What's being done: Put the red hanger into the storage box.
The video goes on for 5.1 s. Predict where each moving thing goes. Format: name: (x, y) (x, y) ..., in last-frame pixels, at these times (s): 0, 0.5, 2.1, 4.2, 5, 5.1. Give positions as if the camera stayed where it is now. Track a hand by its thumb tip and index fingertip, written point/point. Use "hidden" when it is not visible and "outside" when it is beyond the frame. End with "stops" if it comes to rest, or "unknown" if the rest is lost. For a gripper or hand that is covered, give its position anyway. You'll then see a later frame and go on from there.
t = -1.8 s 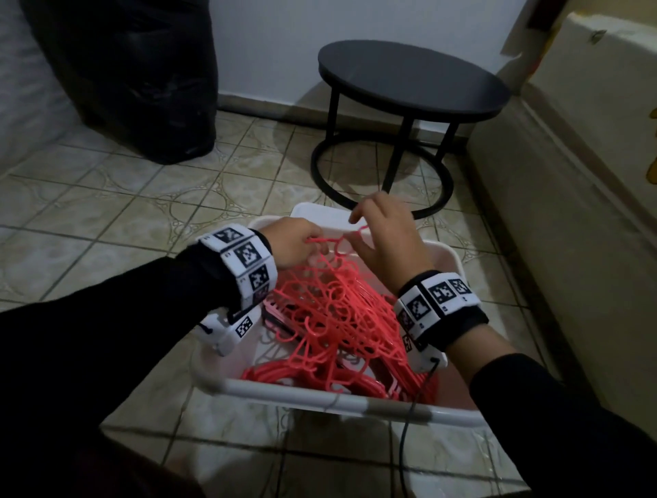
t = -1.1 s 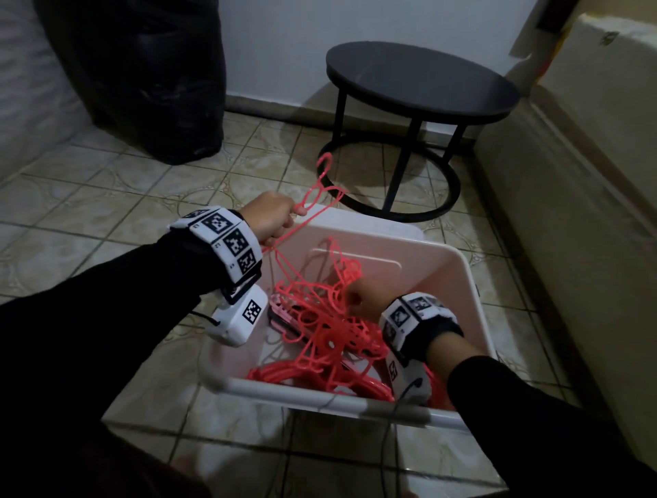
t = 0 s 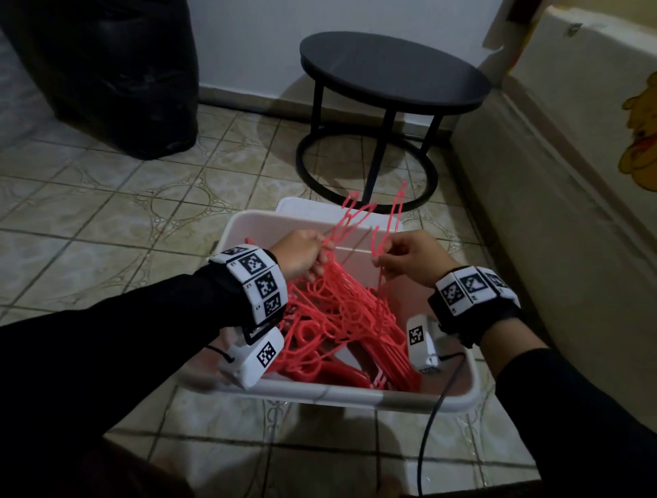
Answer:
bunch of red hangers: (341, 228) (363, 239) (358, 256) (349, 244) (321, 196) (319, 195)
left hand: (316, 247)/(331, 248) (362, 272)/(374, 263) (375, 292)/(372, 285) (368, 271)/(369, 265) (302, 197)/(312, 203) (300, 195)/(307, 202)
right hand: (373, 260)/(384, 260) (371, 258)/(378, 266) (384, 333)/(386, 333) (391, 323)/(389, 324) (391, 324)/(385, 320) (397, 326)/(387, 319)

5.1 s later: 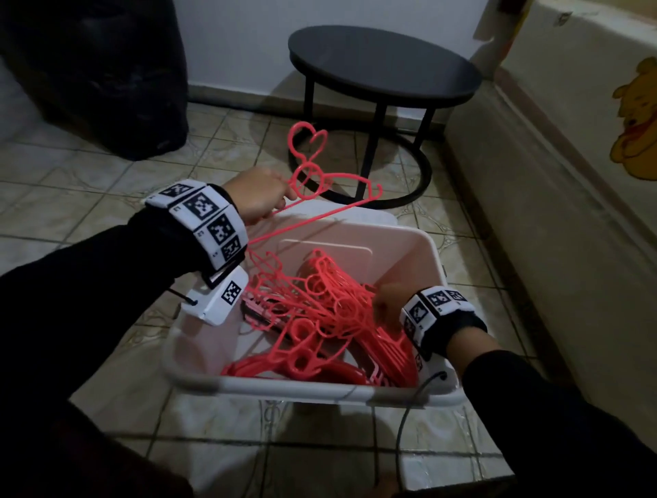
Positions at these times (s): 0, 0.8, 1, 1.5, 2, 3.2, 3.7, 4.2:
bunch of red hangers: (308, 191) (266, 182) (252, 174) (268, 197) (251, 179) (294, 217) (295, 205) (296, 204)
red plastic hanger: hidden (289, 267) (294, 258) (312, 249) (339, 249) (340, 269) (306, 269) (302, 264)
left hand: (289, 192)/(296, 199) (255, 169)/(243, 193) (240, 160)/(230, 190) (292, 215)/(275, 236) (253, 179)/(247, 210) (291, 220)/(260, 230) (295, 203)/(265, 219) (302, 203)/(273, 222)
right hand: (391, 322)/(382, 315) (315, 279)/(312, 277) (333, 265)/(332, 271) (344, 257)/(345, 266) (379, 257)/(388, 266) (373, 276)/(374, 291) (330, 261)/(329, 257) (309, 266)/(314, 263)

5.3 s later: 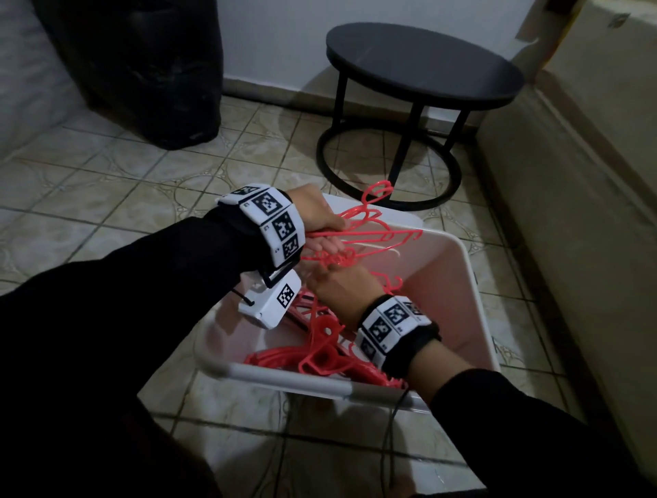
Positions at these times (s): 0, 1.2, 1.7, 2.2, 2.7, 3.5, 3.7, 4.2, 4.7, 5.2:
bunch of red hangers: (357, 222) (328, 176) (348, 201) (352, 225) (341, 204) (311, 167) (303, 166) (305, 167) (314, 177) (313, 180)
red plastic hanger: (344, 269) (422, 253) (386, 226) (363, 225) hidden hidden hidden hidden hidden hidden
red plastic hanger: hidden hidden hidden hidden hidden (325, 255) (343, 245) (332, 288) stops
left hand: (352, 227)/(336, 240) (321, 169)/(310, 184) (330, 190)/(332, 206) (333, 214)/(340, 230) (343, 198)/(318, 224) (302, 161)/(296, 169) (295, 157)/(288, 166) (299, 155)/(293, 172) (305, 167)/(301, 179) (306, 170)/(301, 184)
right hand: (324, 281)/(319, 280) (415, 231)/(410, 231) (387, 189)/(379, 188) (377, 191)/(369, 192) (388, 197)/(397, 191) (343, 273)/(345, 273) (351, 257)/(348, 259) (398, 288)/(387, 281) (396, 312)/(398, 311) (384, 295)/(385, 284)

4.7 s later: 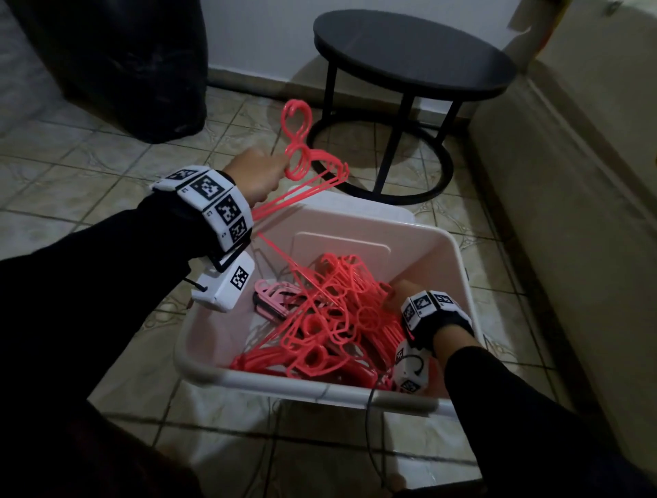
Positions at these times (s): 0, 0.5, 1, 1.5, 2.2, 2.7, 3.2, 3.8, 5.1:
bunch of red hangers: (298, 171) (297, 175) (294, 183) (291, 198) (313, 214) (309, 218) (304, 223) (299, 220) (293, 226)
red plastic hanger: (318, 287) (318, 287) (314, 286) (339, 269) (343, 265) (365, 252) (348, 263) (351, 255) (348, 257)
red plastic hanger: hidden hidden hidden hidden hidden (367, 231) (357, 248) (361, 248) (357, 238)
left hand: (289, 161)/(284, 174) (290, 164)/(284, 179) (287, 173)/(279, 193) (283, 184)/(276, 217) (312, 198)/(296, 218) (309, 190)/(289, 221) (304, 255)/(307, 243) (294, 257)/(280, 237) (285, 259)/(276, 251)
right hand: (386, 309)/(389, 308) (374, 293)/(375, 281) (342, 285)/(352, 282) (378, 275)/(370, 276) (367, 249)/(373, 254) (388, 239)/(393, 244) (370, 253)/(382, 255) stops

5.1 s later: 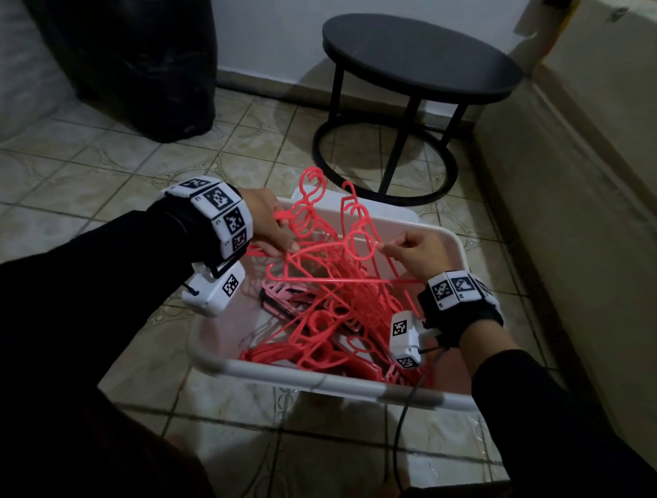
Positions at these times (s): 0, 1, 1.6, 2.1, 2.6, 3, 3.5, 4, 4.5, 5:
bunch of red hangers: (304, 223) (311, 201) (336, 219) (344, 237) (340, 236) (335, 228) (323, 215) (332, 234) (334, 224) (311, 207)
red plastic hanger: (357, 253) (368, 234) (345, 240) (346, 248) (343, 254) (338, 248) (325, 250) (333, 280) (338, 270) (319, 236)
red plastic hanger: (364, 236) (376, 216) (373, 235) (381, 245) (371, 240) (382, 244) (381, 238) (384, 242) (378, 243) (407, 232)
left hand: (295, 255)/(287, 246) (320, 188)/(292, 220) (338, 226)/(321, 249) (338, 221)/(311, 247) (337, 235)/(304, 255) (333, 236)/(299, 241) (320, 223)/(287, 240) (328, 250)/(306, 255) (331, 241)/(320, 247) (311, 211)/(280, 227)
right hand: (377, 246)/(392, 250) (392, 233)/(396, 237) (366, 234)/(373, 232) (386, 207)/(380, 196) (358, 197)/(353, 187) (379, 201)/(381, 195) (379, 200)/(380, 192) (371, 197)/(365, 186) (365, 211)/(371, 203) (421, 195)/(423, 185)

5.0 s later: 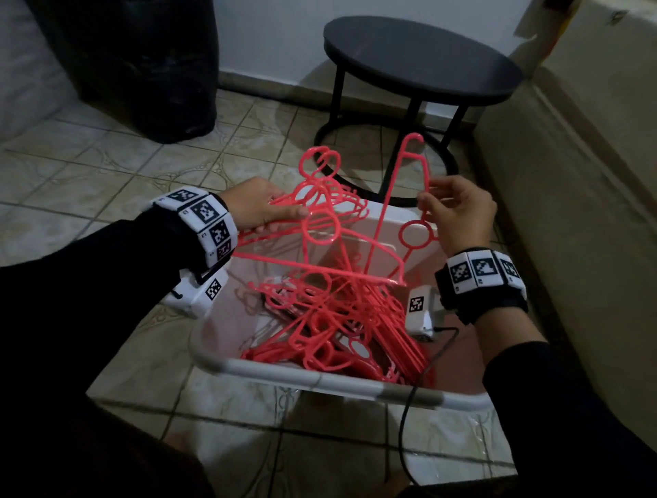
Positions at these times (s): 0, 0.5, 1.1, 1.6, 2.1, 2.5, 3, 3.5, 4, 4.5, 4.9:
bunch of red hangers: (313, 207) (316, 200) (345, 200) (332, 191) (335, 190) (337, 189) (340, 189) (336, 189) (343, 188) (295, 141) (319, 185)
red plastic hanger: (320, 236) (326, 216) hidden hidden hidden hidden hidden hidden hidden hidden hidden
red plastic hanger: (408, 232) (383, 211) (362, 217) (343, 233) (361, 222) (365, 221) (374, 223) (376, 223) (385, 220) (406, 221) (389, 225)
left hand: (312, 211)/(282, 227) (309, 167)/(308, 208) (335, 174)/(324, 227) (325, 183)/(318, 205) (322, 166)/(315, 200) (311, 165)/(311, 200) (312, 171)/(313, 194) (332, 193)/(320, 189) (338, 176)/(323, 199) (284, 123)/(286, 153) (336, 203)/(322, 200)
right hand: (422, 195)/(423, 186) (369, 197)/(361, 192) (323, 237)/(317, 228) (365, 269)/(373, 269) (389, 218)/(375, 221) (393, 221)/(389, 219) (404, 217)/(404, 217) (405, 218)/(403, 218) (416, 216)/(414, 219) (436, 222)/(426, 213) (417, 222)/(407, 215)

